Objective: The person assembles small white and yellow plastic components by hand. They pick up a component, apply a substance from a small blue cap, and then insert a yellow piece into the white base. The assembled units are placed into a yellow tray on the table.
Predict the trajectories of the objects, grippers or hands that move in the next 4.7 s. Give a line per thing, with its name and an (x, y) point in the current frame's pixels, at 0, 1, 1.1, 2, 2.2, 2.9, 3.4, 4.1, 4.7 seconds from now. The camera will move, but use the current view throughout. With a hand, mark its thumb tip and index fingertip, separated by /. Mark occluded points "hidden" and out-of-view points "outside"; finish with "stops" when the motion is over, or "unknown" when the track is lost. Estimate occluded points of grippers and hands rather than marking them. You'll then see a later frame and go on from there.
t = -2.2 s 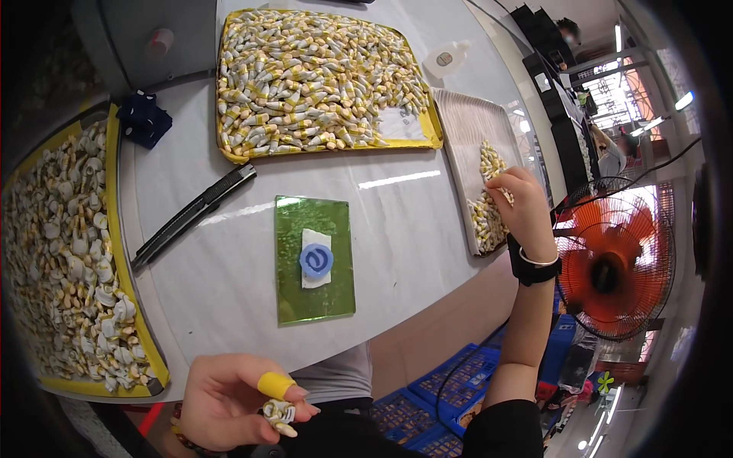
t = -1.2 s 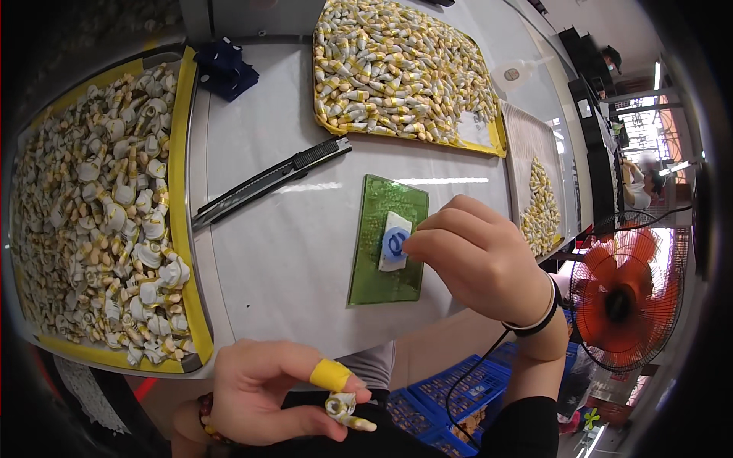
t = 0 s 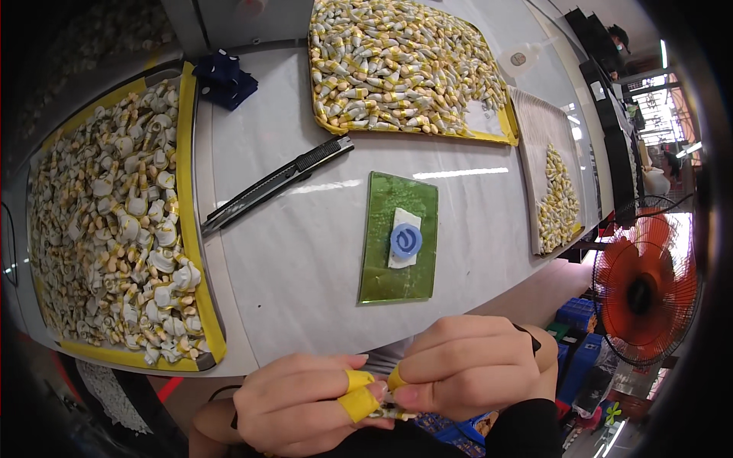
white and yellow plastic figure body: (384, 411) (371, 397) (370, 401) (383, 409) (386, 405) (386, 405) (402, 421) (411, 411) (401, 392)
small white and yellow plastic limb: (391, 400) (388, 413) (388, 416) (398, 430) (403, 425) (396, 424) (430, 432) (441, 408) (420, 411)
left hand: (389, 414)/(377, 397) (379, 407)/(380, 376) (379, 408)/(381, 379) (386, 419)/(386, 399) (385, 420)/(388, 397) (379, 423)/(387, 393) (401, 438)/(393, 404) (412, 430)/(398, 400) (386, 409)/(395, 371)
right hand: (393, 396)/(414, 389) (400, 407)/(391, 395) (399, 406)/(391, 397) (395, 427)/(401, 409) (399, 425)/(403, 407) (412, 429)/(412, 403) (422, 424)/(419, 414) (431, 410)/(429, 399) (418, 398)/(423, 385)

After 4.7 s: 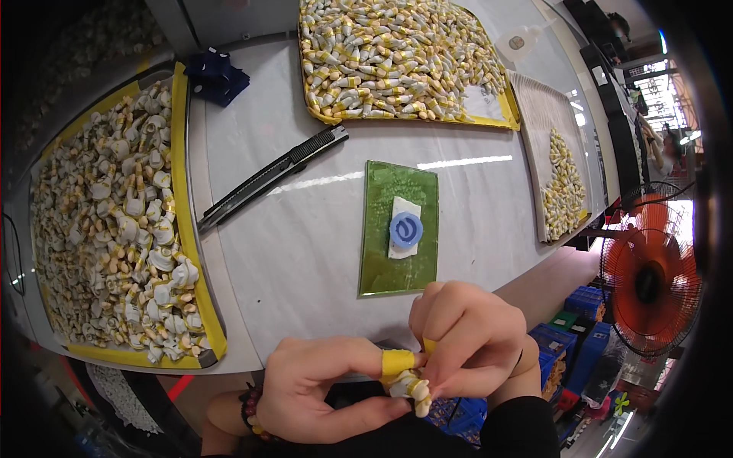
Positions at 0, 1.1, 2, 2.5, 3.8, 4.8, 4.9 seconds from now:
small white and yellow plastic limb: (423, 405) (399, 401) hidden hidden hidden hidden hidden
white and yellow plastic figure body: hidden hidden hidden hidden hidden (159, 424) (187, 421)
left hand: (389, 403)/(397, 364) (382, 405)/(391, 372) (97, 294)/(79, 240) (103, 312)/(80, 248) (94, 71)/(93, 43) (163, 444)/(171, 447) (238, 437)/(248, 424)
right hand: (420, 392)/(424, 379) (414, 385)/(407, 382) (441, 403)/(457, 368) (460, 377)/(468, 356) (440, 373)/(453, 362) (461, 122)/(465, 108) (463, 125)/(466, 112)

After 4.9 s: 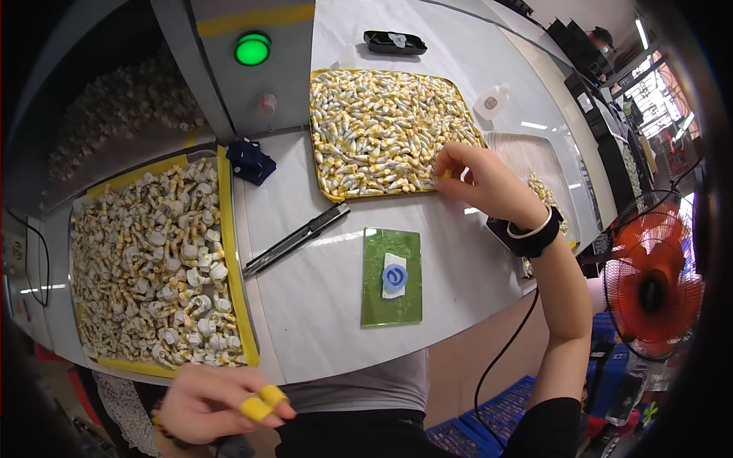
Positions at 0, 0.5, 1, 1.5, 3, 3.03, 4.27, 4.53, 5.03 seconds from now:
white and yellow plastic figure body: (222, 405) (338, 378) (334, 375) (362, 379) (379, 398) (377, 399) (335, 398) (337, 409) (331, 406)
small white and yellow plastic limb: hidden (421, 273) (400, 285) hidden (395, 407) (391, 408) (350, 413) (351, 424) (345, 422)
small white and yellow plastic limb: hidden hidden hidden hidden hidden hidden hidden (414, 284) (404, 317)
left hand: (258, 428)/(268, 415) (312, 378)/(347, 367) (311, 379)/(342, 359) (337, 366)/(380, 374) (388, 413)/(386, 374) (387, 415)/(382, 378) (330, 422)/(344, 384) (331, 436)/(346, 392) (328, 432)/(338, 390)
right hand: (442, 187)/(444, 175) (436, 274)/(425, 264) (428, 289)/(414, 279) (420, 326)/(407, 322) (417, 399)/(410, 402) (423, 398)/(417, 401) (528, 210)/(525, 201) (439, 287)/(424, 277) (423, 286)/(412, 275)

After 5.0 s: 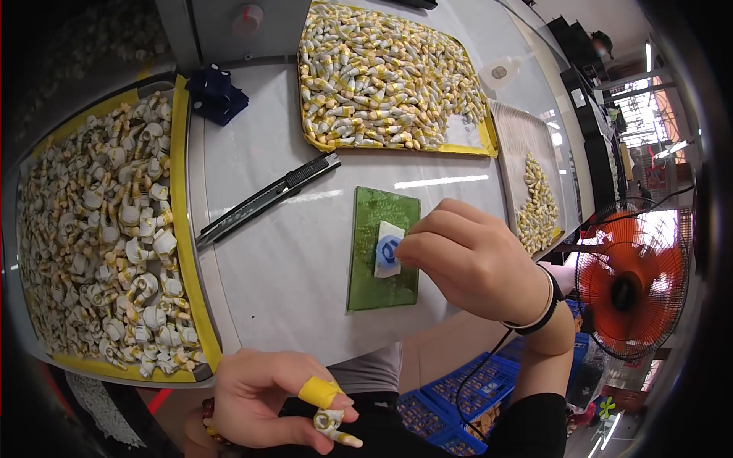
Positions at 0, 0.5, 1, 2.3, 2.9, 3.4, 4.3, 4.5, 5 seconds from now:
white and yellow plastic figure body: (328, 420) (335, 412) (356, 415) (373, 425) (358, 407) (367, 410) (363, 407) (364, 410) (372, 406)
small white and yellow plastic limb: (347, 440) (361, 424) (383, 422) (395, 429) (347, 421) (366, 418) (352, 416) (358, 414) (374, 410)
small white and yellow plastic limb: (406, 304) (394, 352) (378, 403) (383, 412) (366, 427) (381, 427) (367, 426) (372, 425) (388, 418)
left hand: (329, 454)/(332, 399) (350, 426)/(340, 388) (371, 423)/(365, 394) (371, 420)/(364, 399) (362, 419)/(361, 383) (371, 416)/(367, 397) (363, 421)/(367, 386) (364, 421)/(365, 388) (372, 418)/(366, 397)
right hand: (425, 266)/(414, 251) (428, 283)/(419, 271) (385, 398)/(405, 394) (384, 403)/(404, 405) (394, 405)/(389, 394) (385, 421)/(383, 407) (387, 415)/(388, 402) (388, 415)/(391, 405) (386, 410)/(384, 401)

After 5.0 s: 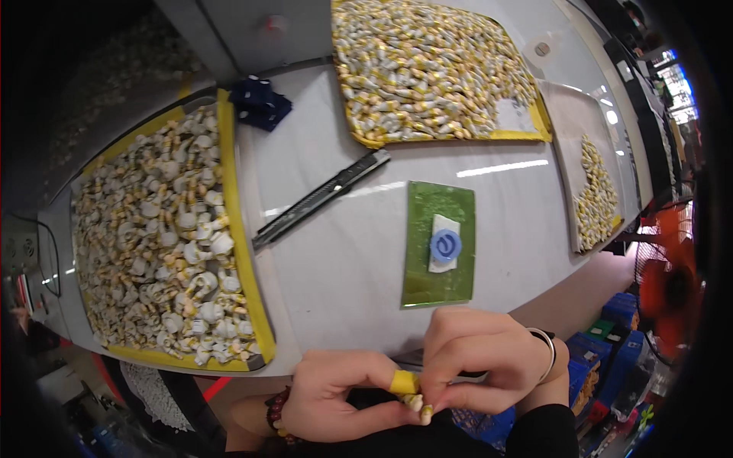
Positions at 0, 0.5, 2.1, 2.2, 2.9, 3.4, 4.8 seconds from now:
white and yellow plastic figure body: hidden hidden (371, 442) (375, 433) (380, 393) (378, 376) (404, 400)
small white and yellow plastic limb: hidden hidden hidden hidden (451, 255) (442, 257) (421, 411)
left hand: (412, 413)/(410, 392) (120, 170)/(120, 126) outside/(394, 429) (362, 452)/(396, 421) (367, 412)/(390, 373) (350, 381)/(392, 353) (416, 413)/(407, 379)
right hand: (425, 406)/(424, 397) (466, 400)/(474, 367) (527, 156)/(521, 145) (523, 178)/(519, 167) (490, 262)/(474, 246) (480, 272)/(460, 256) (452, 407)/(439, 409)

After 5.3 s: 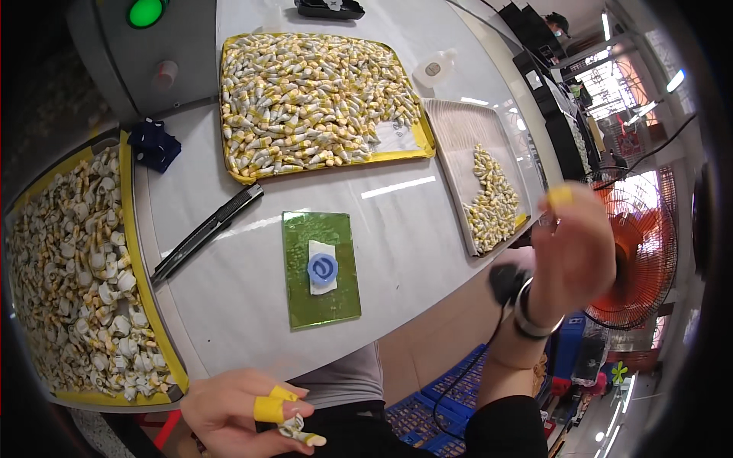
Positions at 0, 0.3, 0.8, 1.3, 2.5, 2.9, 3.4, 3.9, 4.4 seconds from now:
white and yellow plastic figure body: (291, 427) (293, 422) (288, 423) (280, 434) (311, 428) (306, 422) (295, 412) (306, 416) (307, 415)
small white and yellow plastic limb: (312, 439) (313, 433) (308, 435) (302, 447) (330, 432) (327, 429) (292, 426) (307, 423) (312, 423)
small white and yellow plastic limb: hidden hidden hidden hidden (313, 414) (317, 411) (306, 432) (323, 435) (329, 434)
left hand: (316, 446)/(293, 409) (317, 444)/(295, 403) (309, 449)/(290, 403) outside/(282, 415) (323, 433)/(301, 411) (318, 420)/(299, 402) (307, 422)/(300, 395) (322, 432)/(312, 415) (327, 436)/(317, 416)
right hand: (536, 219)/(545, 205) (484, 178)/(484, 169) (474, 181)/(466, 167) (356, 270)/(344, 267) (337, 416)/(328, 409) (332, 411)/(332, 406) (326, 415)/(309, 404) (319, 431)/(306, 418) (327, 432)/(319, 420)

